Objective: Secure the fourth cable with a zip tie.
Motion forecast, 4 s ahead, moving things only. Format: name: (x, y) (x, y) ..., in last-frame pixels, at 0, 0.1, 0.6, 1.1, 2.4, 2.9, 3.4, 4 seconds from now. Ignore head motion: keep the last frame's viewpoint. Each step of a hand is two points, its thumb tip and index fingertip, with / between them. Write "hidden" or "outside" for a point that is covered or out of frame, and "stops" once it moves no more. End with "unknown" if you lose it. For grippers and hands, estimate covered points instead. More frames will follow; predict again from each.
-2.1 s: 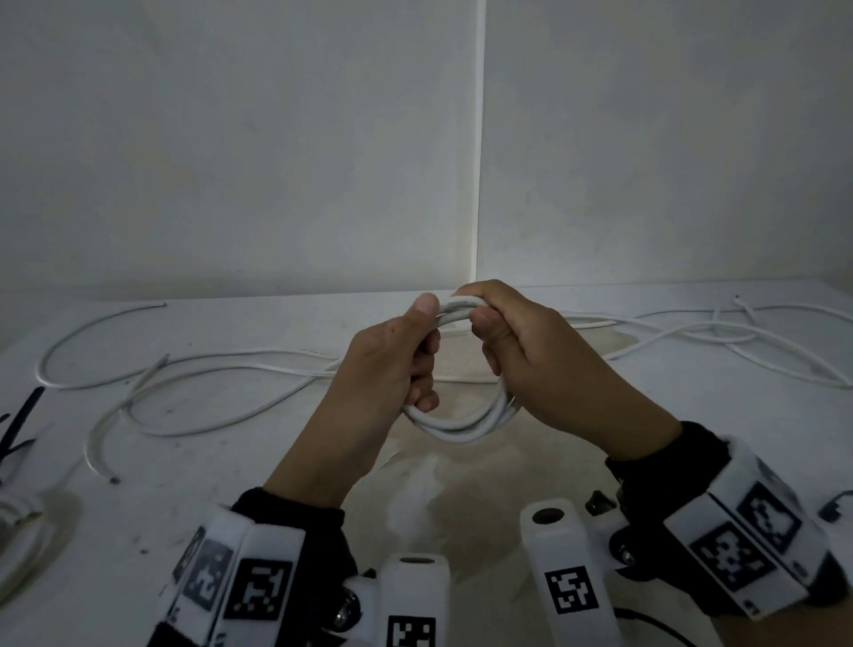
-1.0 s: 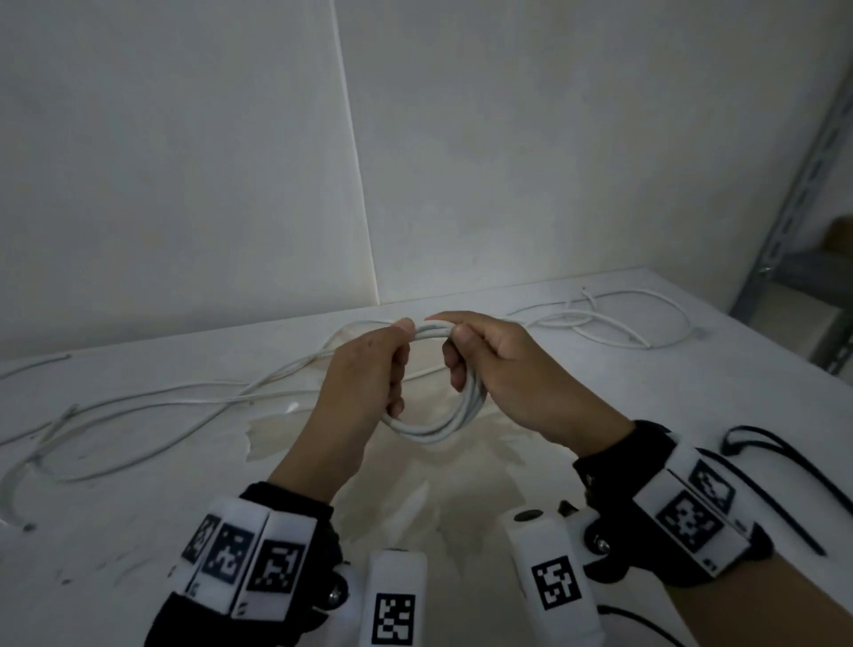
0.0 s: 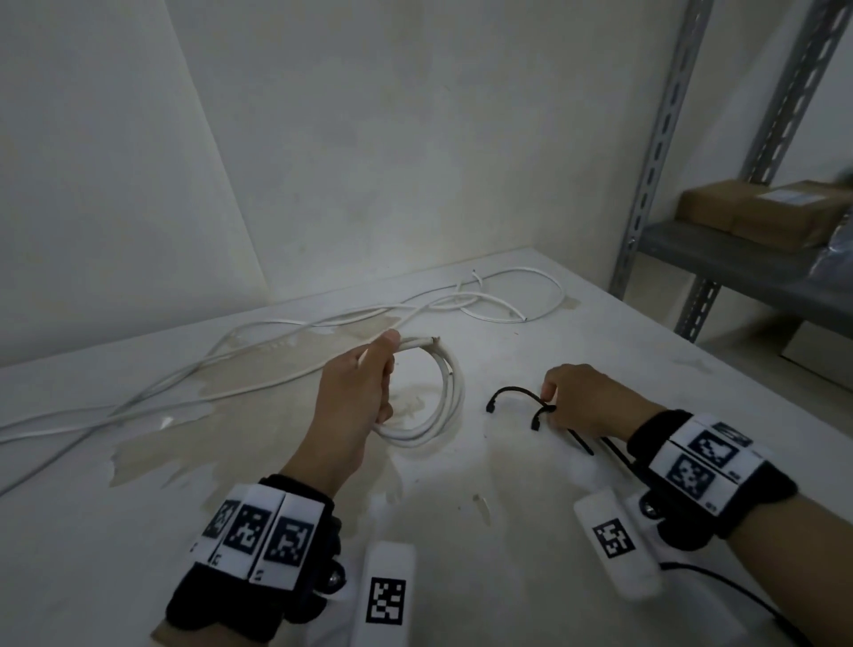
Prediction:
white cable: (416, 392) (409, 391) (296, 390) (191, 418) (161, 422) (180, 423) (184, 423) (159, 417)
black zip tie: (544, 403) (544, 398) (366, 363) (263, 408) (192, 381) (206, 379) (209, 379) (194, 375)
left hand: (394, 332)/(389, 370) (384, 331)/(378, 370) (257, 336)/(261, 380) (158, 363)/(154, 365) (112, 358)/(157, 361) (132, 355)/(174, 364) (141, 357)/(178, 365) (118, 351)/(156, 351)
right hand: (544, 416)/(544, 396) (542, 409)/(539, 389) (342, 361)/(334, 355) (223, 419)/(226, 410) (156, 393)/(155, 401) (167, 387)/(186, 405) (168, 386)/(184, 403) (159, 393)/(166, 400)

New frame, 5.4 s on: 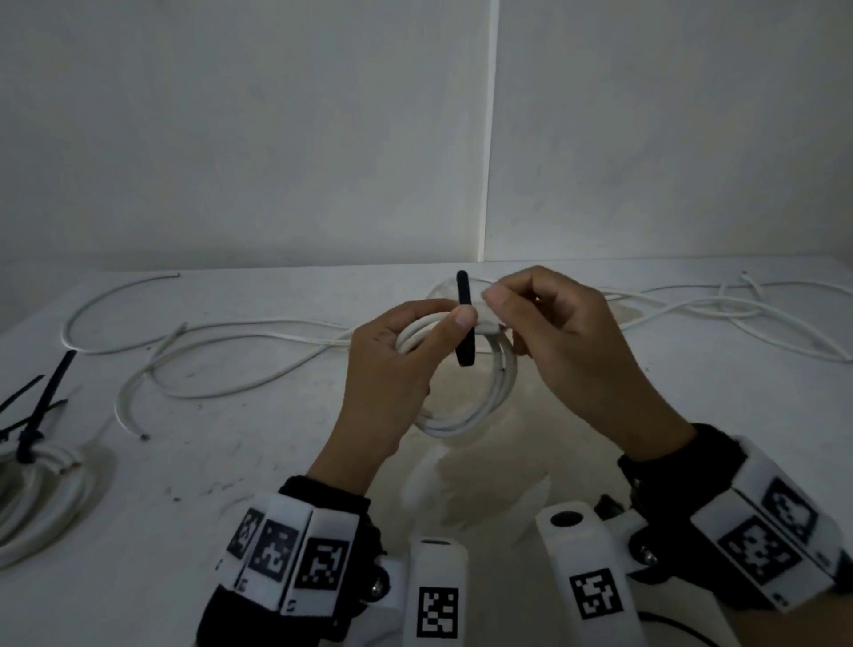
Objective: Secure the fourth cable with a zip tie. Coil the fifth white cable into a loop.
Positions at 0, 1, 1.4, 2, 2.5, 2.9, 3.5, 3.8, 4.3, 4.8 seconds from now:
white cable: (457, 376) (494, 406) (492, 413) (516, 413) (504, 416) (460, 378) (465, 366) (420, 378) (258, 431) (97, 482)
black zip tie: (465, 320) (509, 330) (520, 313) (547, 299) (544, 304) (472, 261) (460, 263) (393, 271) (164, 345) (6, 421)
left hand: (469, 309)/(474, 311) (509, 322)/(516, 345) (509, 332)/(514, 351) (533, 335)/(528, 354) (540, 334)/(508, 372) (460, 290)/(461, 323) (407, 296)/(445, 340) (365, 304)/(403, 350) (219, 381)/(232, 374) (39, 433)/(76, 415)
right hand: (485, 290)/(482, 313) (506, 275)/(494, 296) (484, 302)/(489, 298) (518, 269)/(526, 282) (517, 271)/(523, 279) (499, 290)/(463, 323) (491, 280)/(485, 323) (446, 286)/(436, 334) (292, 323)/(265, 360) (190, 374)/(231, 349)

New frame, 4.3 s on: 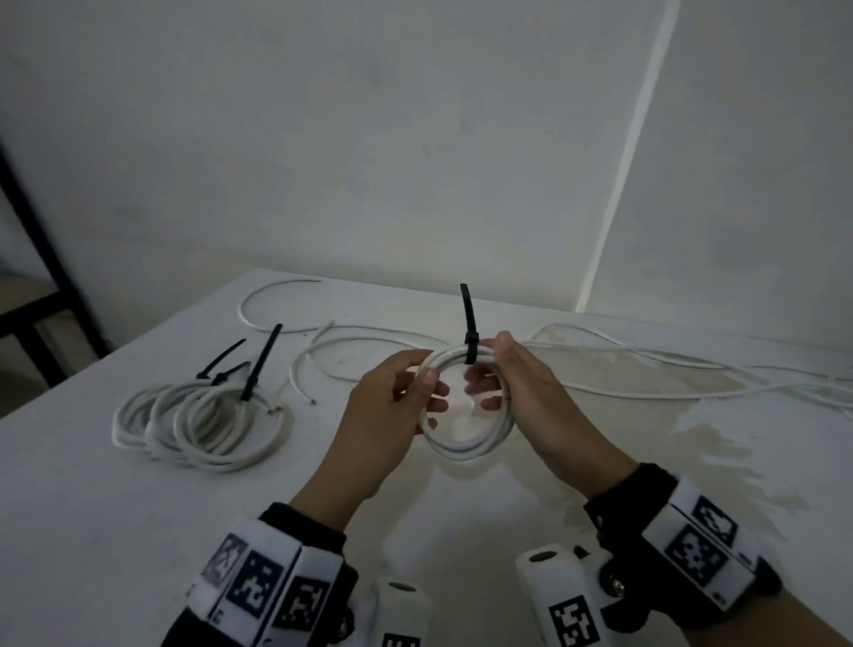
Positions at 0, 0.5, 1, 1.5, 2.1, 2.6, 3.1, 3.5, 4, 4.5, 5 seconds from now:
white cable: (465, 403) (321, 420) (266, 442) (247, 452) stops
black zip tie: (471, 326) (317, 358) (276, 396) (314, 403) (368, 413) stops
white cable: (580, 388) (580, 388) (580, 388) (491, 366) (509, 345) (570, 337) (624, 289) (657, 295) (577, 377) stops
left hand: (431, 363)/(448, 359) (282, 377)/(297, 371) (251, 384)/(250, 379) (354, 342)/(354, 327) (469, 350)/(471, 337) (451, 321)/(452, 325) (435, 286)/(433, 285) (426, 281)/(412, 306) (508, 278)/(524, 294) (605, 311)/(616, 381) (614, 320)/(625, 361)
right hand: (495, 330)/(460, 355) (416, 353)/(415, 344) (429, 361)/(436, 361) (456, 369)/(463, 350) (505, 331)/(500, 335) (583, 322)/(570, 319) (654, 284)/(645, 280) (686, 289)/(679, 293) (604, 366)/(608, 383) (623, 323)/(618, 343) (648, 297)/(637, 319)

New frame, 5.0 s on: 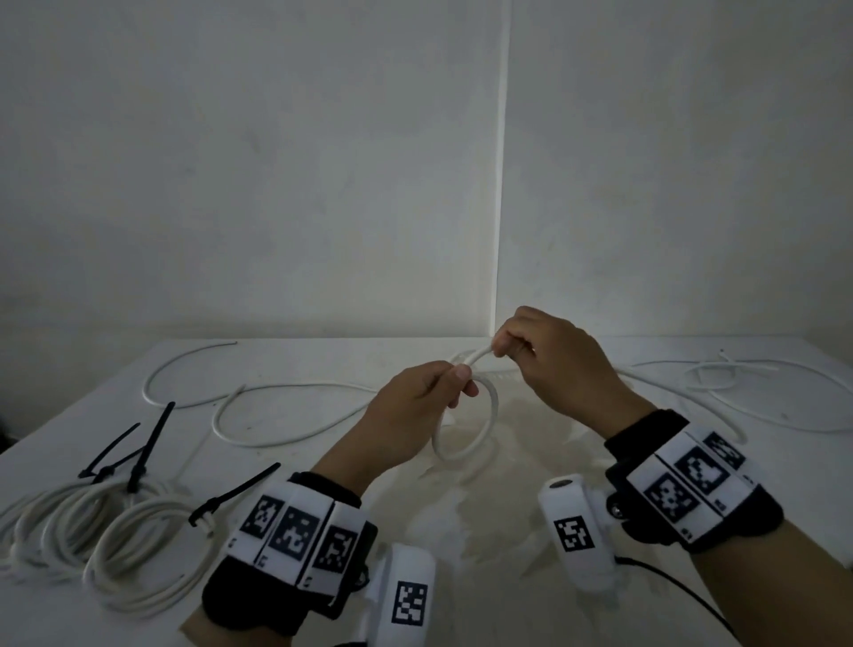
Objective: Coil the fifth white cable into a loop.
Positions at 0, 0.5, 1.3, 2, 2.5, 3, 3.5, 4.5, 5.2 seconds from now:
white cable: (467, 404) (457, 397) (448, 391) (449, 392) (444, 395) (465, 396) (467, 378) (410, 355) (460, 393)
left hand: (463, 357)/(476, 394) (435, 347)/(448, 375) (405, 365)/(422, 367) (431, 370)/(418, 378) (425, 368)/(421, 375) (441, 370)/(431, 401) (435, 344)/(448, 378) (364, 334)/(364, 363) (444, 364)/(453, 399)
right hand: (497, 329)/(492, 350) (476, 346)/(461, 373) (477, 350)/(467, 370) (484, 342)/(478, 365) (479, 354)/(477, 376) (492, 342)/(492, 364) (493, 332)/(491, 351) (478, 392)/(480, 397) (440, 373)/(469, 365)

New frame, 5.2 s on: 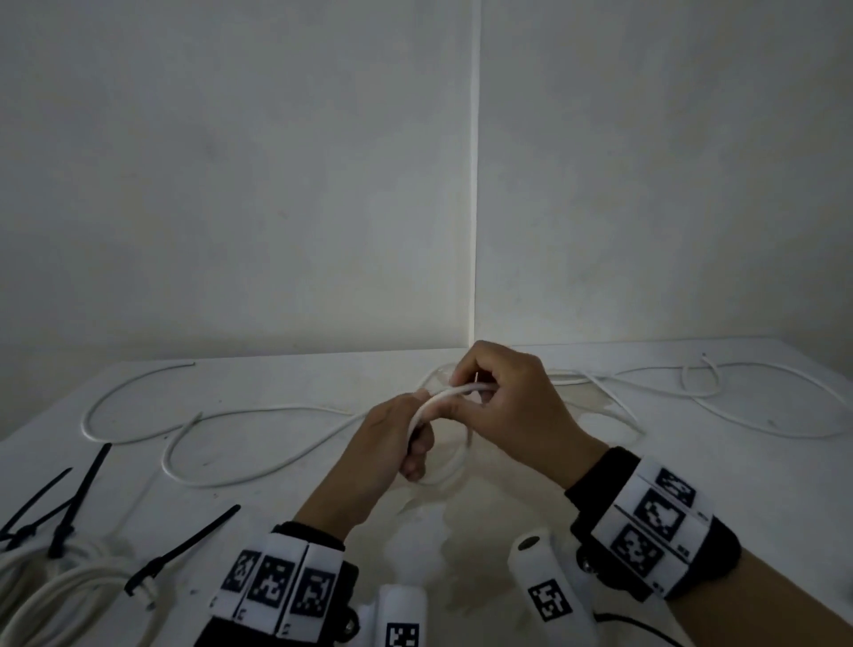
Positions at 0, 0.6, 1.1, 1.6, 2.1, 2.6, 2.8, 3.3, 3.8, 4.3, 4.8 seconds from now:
white cable: (440, 427) (466, 428) (460, 430) (456, 413) (427, 393) (366, 371) (373, 374) (425, 391) (465, 431) (461, 420) (470, 411)
left hand: (422, 390)/(432, 432) (442, 367)/(443, 417) (434, 379)/(445, 419) (426, 372)/(435, 405) (391, 353)/(396, 388) (323, 343)/(335, 370) (333, 343)/(347, 372) (405, 360)/(423, 397) (448, 384)/(457, 426) (434, 364)/(445, 413) (445, 361)/(442, 403)
right hand: (417, 405)/(449, 393) (460, 361)/(451, 360) (463, 367)/(464, 403) (467, 393)/(453, 376) (483, 368)/(464, 343) (473, 409)/(459, 402) (447, 432)/(434, 433) (421, 437)/(431, 436) (443, 410)/(469, 401) (467, 371)/(458, 381) (477, 354)/(460, 372)

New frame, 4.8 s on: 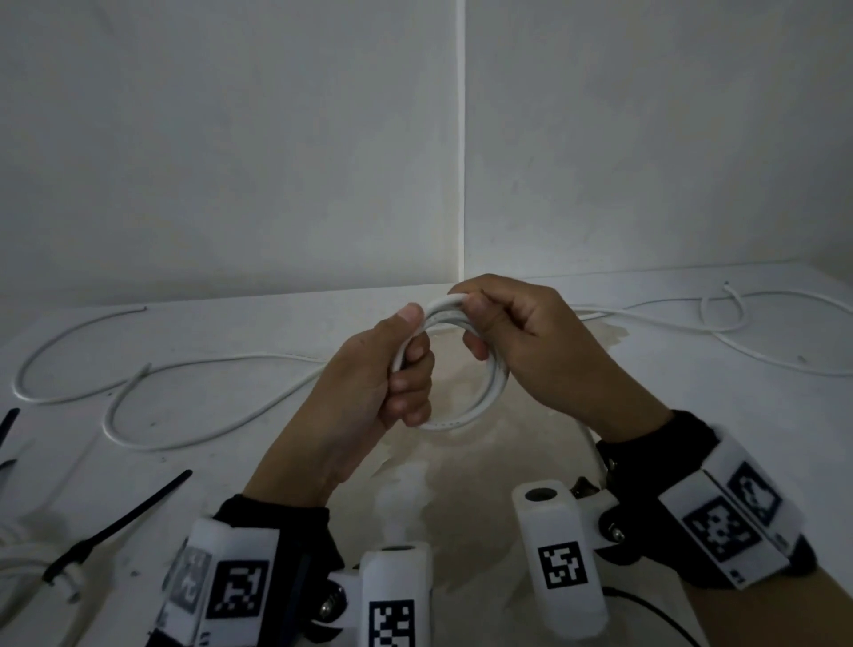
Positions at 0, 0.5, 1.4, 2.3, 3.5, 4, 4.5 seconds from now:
white cable: (452, 363) (451, 359) (350, 315) (429, 320) (433, 347) (427, 342) (405, 344)
left hand: (418, 298)/(415, 355) (415, 297)/(403, 352) (291, 270)/(297, 321) (364, 304)/(415, 332) (386, 277)/(393, 341) (366, 295)/(398, 344) (342, 275)/(347, 345)
right hand: (461, 288)/(440, 313) (461, 286)/(440, 316) (453, 315)/(434, 300) (468, 286)/(454, 315) (486, 271)/(473, 308) (446, 308)/(445, 330) (455, 306)/(439, 333)

